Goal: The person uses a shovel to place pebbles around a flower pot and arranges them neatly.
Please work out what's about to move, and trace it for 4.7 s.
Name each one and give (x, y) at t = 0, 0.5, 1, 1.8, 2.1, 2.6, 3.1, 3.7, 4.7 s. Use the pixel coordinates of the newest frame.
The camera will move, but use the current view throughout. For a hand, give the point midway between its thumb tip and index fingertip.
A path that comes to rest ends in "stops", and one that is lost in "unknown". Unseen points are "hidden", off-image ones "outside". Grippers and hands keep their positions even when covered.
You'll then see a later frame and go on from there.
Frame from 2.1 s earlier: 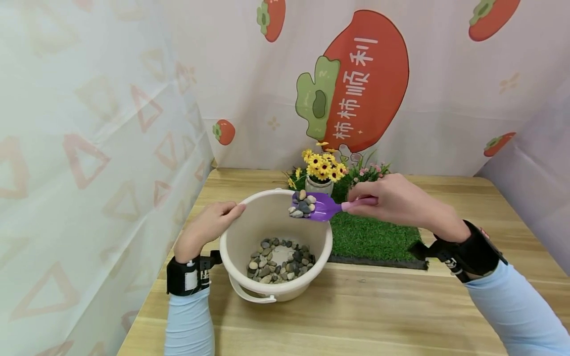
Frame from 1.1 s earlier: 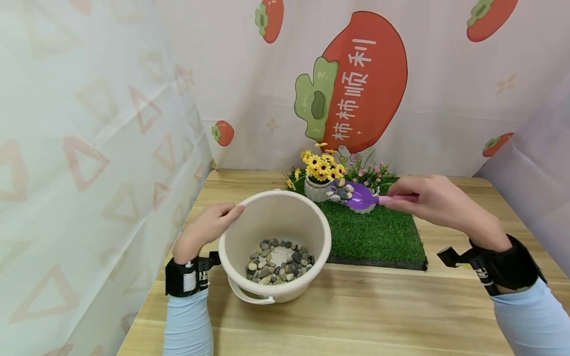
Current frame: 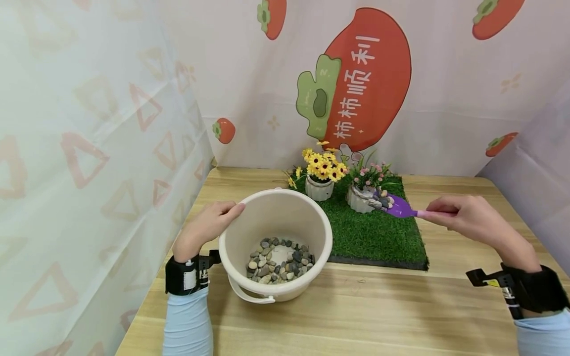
purple shovel with pink handle: (407, 211) (412, 215) (410, 218) (407, 216) (406, 216) (400, 215) (403, 217) (404, 217) (394, 194)
scoopful of mixed pebbles: (380, 200) (388, 204) (387, 209) (380, 211) (376, 213) (362, 217) stops
right hand: (422, 218) (426, 222) (420, 222) (415, 219) (414, 220) (406, 219) (409, 216) (415, 219) (413, 191)

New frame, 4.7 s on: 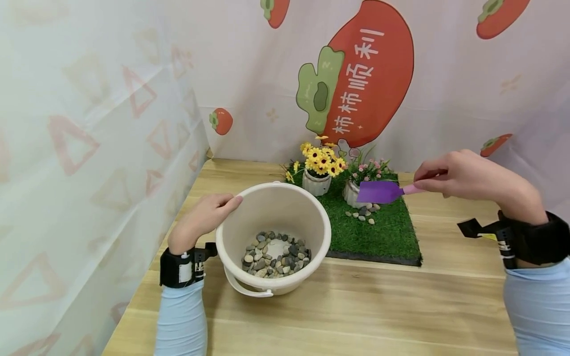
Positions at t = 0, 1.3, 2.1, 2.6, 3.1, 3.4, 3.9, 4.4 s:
purple shovel with pink handle: (395, 192) (370, 184) (349, 190) (337, 201) (317, 208) (314, 220) (313, 229) (316, 235)
right hand: (414, 189) (393, 184) (366, 192) (347, 194) (320, 192) (308, 207) (299, 212) (303, 223)

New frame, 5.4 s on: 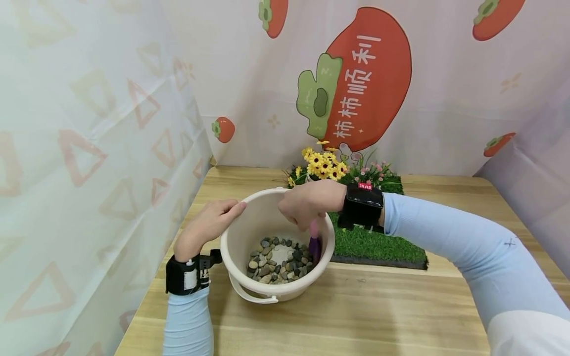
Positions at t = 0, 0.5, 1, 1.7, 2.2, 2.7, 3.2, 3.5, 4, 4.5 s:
purple shovel with pink handle: (314, 242) (313, 251) (314, 254) (306, 251) (295, 251) (290, 248) (288, 250) (284, 248) (280, 248) (275, 245)
scoopful of mixed pebbles: hidden hidden hidden hidden hidden hidden hidden (269, 260) (265, 258) (256, 254)
right hand: (301, 218) (302, 233) (308, 236) (303, 240) (295, 246) (292, 245) (294, 248) (288, 247) (285, 246) (281, 244)

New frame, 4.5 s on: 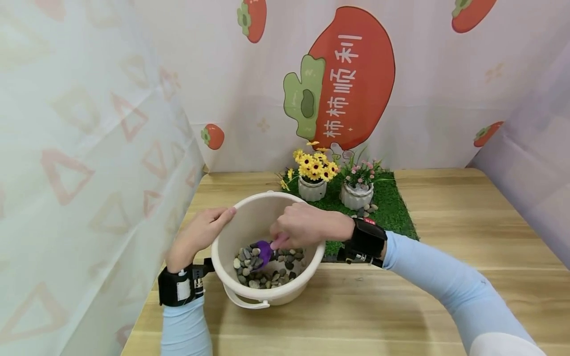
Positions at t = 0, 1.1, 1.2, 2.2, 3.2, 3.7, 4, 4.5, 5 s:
purple shovel with pink handle: (266, 249) (271, 231) (274, 228) (303, 202) (333, 193) (343, 195) (347, 195) (352, 198) (356, 202)
scoopful of mixed pebbles: (248, 259) (249, 236) (250, 233) (279, 205) (308, 191) (319, 193) (323, 193) (330, 196) (334, 197)
right hand: (272, 248) (287, 231) (289, 229) (319, 207) (350, 198) (359, 200) (362, 201) (366, 203) (367, 207)

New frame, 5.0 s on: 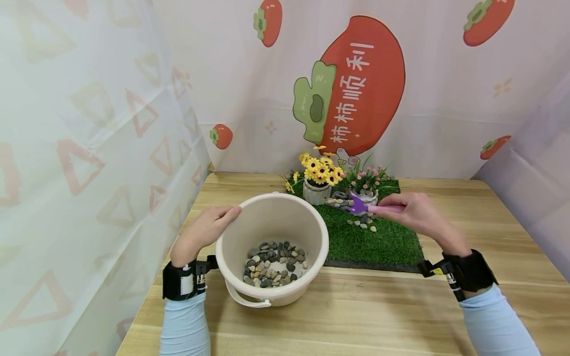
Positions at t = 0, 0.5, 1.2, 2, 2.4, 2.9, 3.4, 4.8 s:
purple shovel with pink handle: (362, 208) (362, 211) (357, 215) (355, 213) (355, 212) (359, 214) (363, 219) (378, 218)
right hand: (373, 213) (372, 216) (366, 220) (364, 219) (362, 217) (368, 218) (374, 222) (390, 214)

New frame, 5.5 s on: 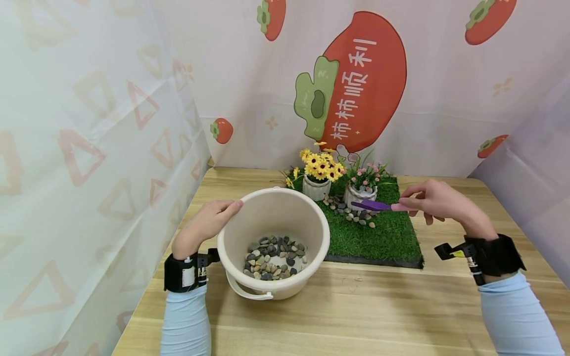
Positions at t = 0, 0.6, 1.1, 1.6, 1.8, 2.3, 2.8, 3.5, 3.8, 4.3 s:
purple shovel with pink handle: (383, 207) (383, 205) (385, 203) (383, 198) (383, 193) (380, 188) (375, 185) (367, 180) (362, 181) (351, 187)
right hand: (398, 203) (400, 202) (401, 201) (400, 196) (399, 191) (397, 186) (392, 181) (385, 177) (379, 176) (365, 182)

